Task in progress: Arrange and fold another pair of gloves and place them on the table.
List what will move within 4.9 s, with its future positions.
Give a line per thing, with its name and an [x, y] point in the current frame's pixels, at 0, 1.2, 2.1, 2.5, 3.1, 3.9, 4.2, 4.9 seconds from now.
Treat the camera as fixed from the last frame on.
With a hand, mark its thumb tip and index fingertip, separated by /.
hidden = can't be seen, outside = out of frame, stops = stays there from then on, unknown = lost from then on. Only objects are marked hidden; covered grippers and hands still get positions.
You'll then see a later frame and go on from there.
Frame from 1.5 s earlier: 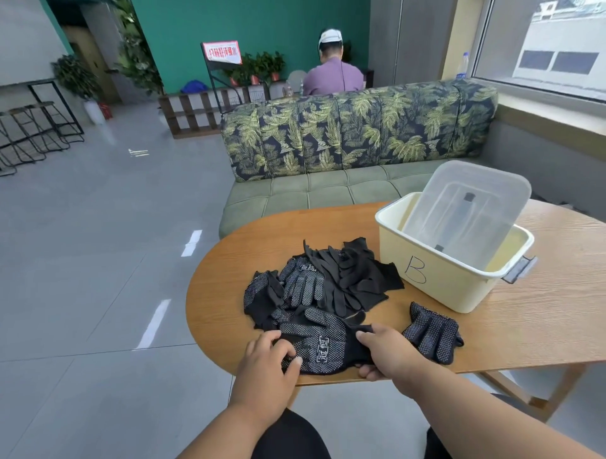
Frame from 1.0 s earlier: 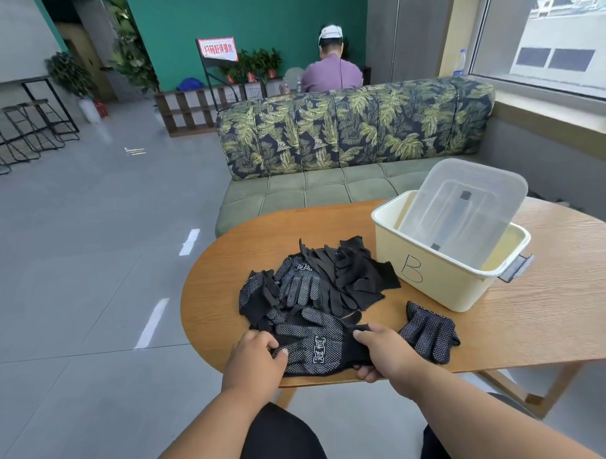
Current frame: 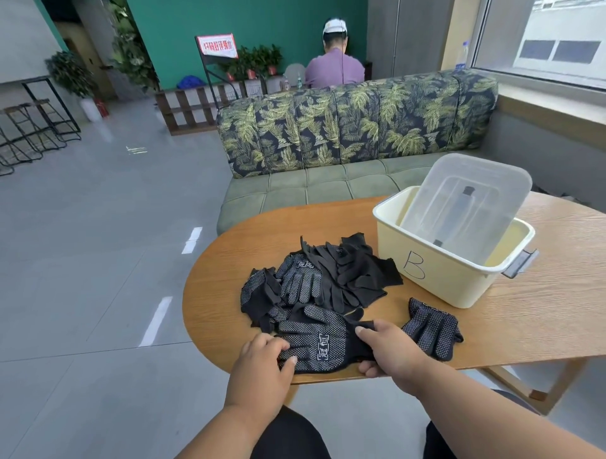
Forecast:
pair of black dotted gloves: [320, 343] [327, 346] [345, 348] [341, 347] [331, 350] [312, 356] stops
left hand: [294, 351]/[290, 340] [299, 319]/[294, 308] [343, 347]/[339, 344] [339, 355]/[344, 349] [323, 364]/[326, 351] [283, 341]/[283, 340] [286, 342]/[282, 347] [304, 370]/[290, 369]
right hand: [358, 326]/[357, 332] [363, 337]/[365, 320] [360, 331]/[348, 319] [355, 321]/[348, 326] [340, 336]/[353, 324] [315, 363]/[334, 349] [315, 363]/[334, 349] [327, 365]/[334, 354]

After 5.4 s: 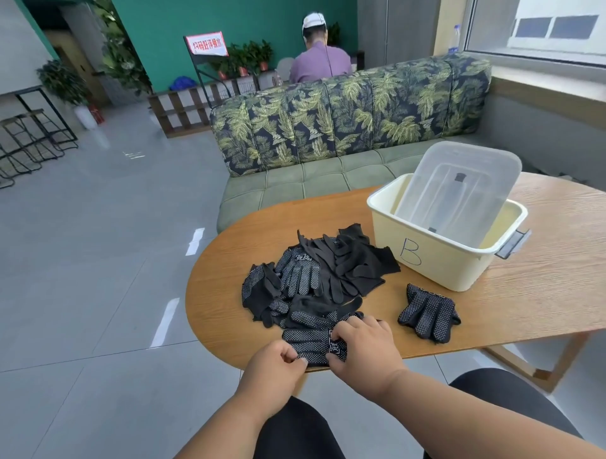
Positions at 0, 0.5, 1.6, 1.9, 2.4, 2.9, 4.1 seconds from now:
pair of black dotted gloves: [313, 343] [316, 344] [333, 341] [336, 336] [339, 342] [323, 334] [328, 320]
left hand: [305, 357]/[296, 360] [306, 365]/[306, 348] [326, 348]/[320, 339] [339, 358]/[337, 341] [362, 377]/[344, 346] [321, 339]/[316, 344] [310, 308]/[324, 305]
right hand: [327, 354]/[334, 341] [323, 353]/[333, 336] [345, 348]/[341, 333] [343, 334]/[353, 304] [352, 333]/[346, 319] [347, 337]/[335, 319] [329, 311]/[333, 309]

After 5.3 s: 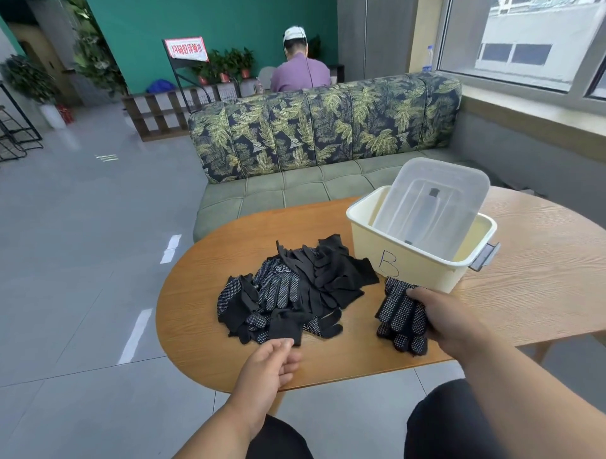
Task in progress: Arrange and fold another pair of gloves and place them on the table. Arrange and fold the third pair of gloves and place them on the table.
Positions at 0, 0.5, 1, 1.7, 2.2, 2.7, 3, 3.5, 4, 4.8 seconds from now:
pair of black dotted gloves: [402, 309] [403, 317] [402, 319] [397, 319] [393, 314] [400, 318] [400, 319] [410, 316] stops
black dotted glove: [295, 325] [295, 325] [295, 325] [295, 325] [295, 325] [295, 325] [295, 325] [294, 329] [313, 345] [330, 327]
left hand: [287, 343]/[296, 344] [285, 349]/[291, 344] [284, 350]/[289, 345] [289, 352]/[291, 341] [296, 361]/[288, 331] [295, 362]/[288, 330] [296, 362]/[288, 331] [271, 342]/[274, 326] [326, 385]/[320, 371] [271, 345]/[265, 324]
right hand: [407, 292]/[405, 296] [409, 299]/[413, 305] [404, 305]/[412, 308] [398, 306]/[411, 294] [393, 313]/[395, 292] [408, 310]/[403, 294] [406, 309]/[402, 292] [358, 328]/[353, 312] [318, 354]/[318, 344] [354, 332]/[342, 312]

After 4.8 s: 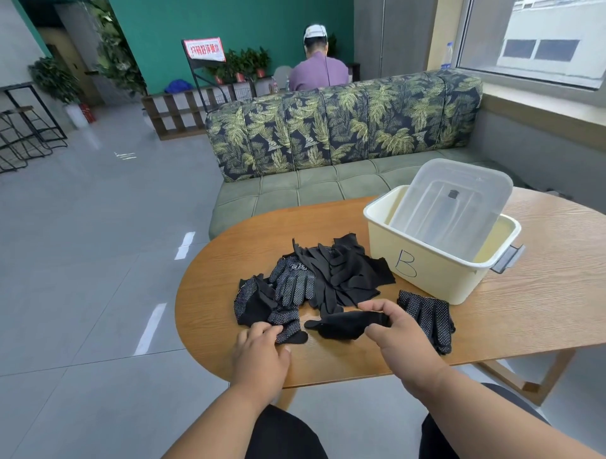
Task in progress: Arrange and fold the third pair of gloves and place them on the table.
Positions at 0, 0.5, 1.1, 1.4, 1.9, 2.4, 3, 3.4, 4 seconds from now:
black dotted glove: [347, 325] [343, 328] [344, 328] [343, 329] [342, 318] [334, 348] [335, 355] [338, 359] [337, 354]
black dotted glove: [254, 300] [257, 313] [249, 296] [242, 295] [249, 306] [288, 321] [305, 354] hidden hidden
black dotted glove: [287, 325] [292, 336] [249, 307] stops
left hand: [287, 341]/[281, 321] [274, 344]/[275, 342] [253, 318]/[245, 304] [227, 310]/[221, 298] [228, 295]/[238, 280] [280, 296]/[293, 290] [315, 315]/[334, 314] [324, 329]/[331, 304] [318, 329]/[313, 287]
right hand: [371, 331]/[359, 311] [367, 332]/[357, 311] [368, 329]/[359, 309] [361, 316]/[353, 300] [350, 321]/[343, 309] [324, 315]/[328, 318] [319, 328]/[335, 321] [324, 319]/[341, 321] [337, 295]/[339, 316]

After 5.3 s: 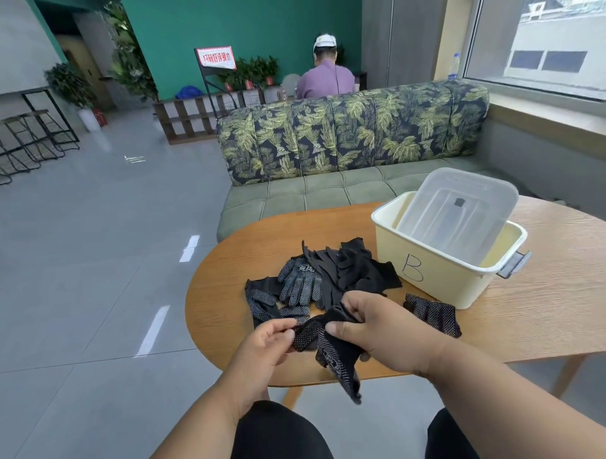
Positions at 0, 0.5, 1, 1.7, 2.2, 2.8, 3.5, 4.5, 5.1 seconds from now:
black dotted glove: [335, 348] [325, 347] [335, 349] [330, 350] [330, 350] [338, 352] [339, 351] [343, 352] [324, 356]
black dotted glove: [268, 303] [268, 303] [268, 303] [281, 297] [274, 295] [268, 302] stops
left hand: [291, 330]/[298, 322] [300, 345]/[295, 323] [314, 362]/[306, 328] [290, 336]/[294, 313] [274, 320]/[277, 303] [324, 315]/[320, 317] [332, 314]/[326, 298] [347, 351]/[330, 339] [295, 352]/[292, 345]
right hand: [327, 323]/[354, 325] [363, 339]/[367, 332] [372, 347]/[380, 315] [373, 351]/[351, 324] [367, 352]/[350, 324] [366, 352]/[349, 326] [364, 353]/[348, 326] [351, 338]/[355, 325] [364, 364]/[350, 348]

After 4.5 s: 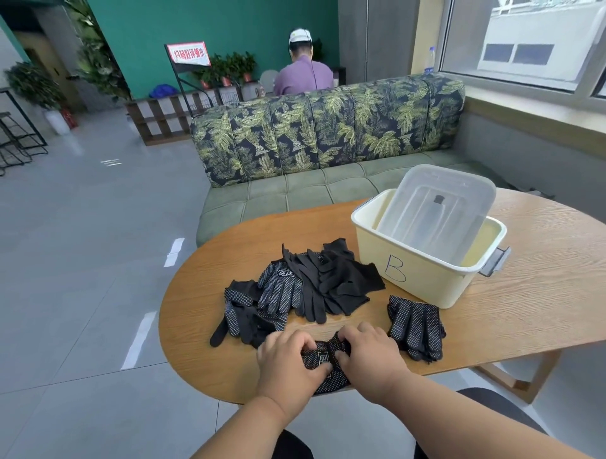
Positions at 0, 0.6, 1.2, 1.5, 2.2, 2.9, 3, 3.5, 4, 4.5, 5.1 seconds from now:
black dotted glove: [327, 363] [307, 369] [304, 368] [303, 367] [311, 365] [308, 367] [309, 366] [310, 363] stops
left hand: [330, 362]/[312, 351] [275, 367]/[272, 360] [291, 389]/[283, 390] [294, 387]/[285, 390] [291, 402]/[310, 377] [300, 393]/[299, 365] [297, 389]/[298, 368] [286, 374]/[288, 355] [288, 351]/[282, 339] [281, 342]/[283, 346] [285, 340]/[283, 331]
right hand: [334, 347]/[338, 333] [349, 374]/[333, 358] [317, 370]/[331, 355] [317, 371]/[329, 356] [316, 380]/[333, 357] [323, 365]/[335, 364] [327, 357]/[335, 362] [332, 350]/[331, 328] [346, 348]/[334, 324] [354, 351]/[334, 326] [352, 355]/[332, 333]

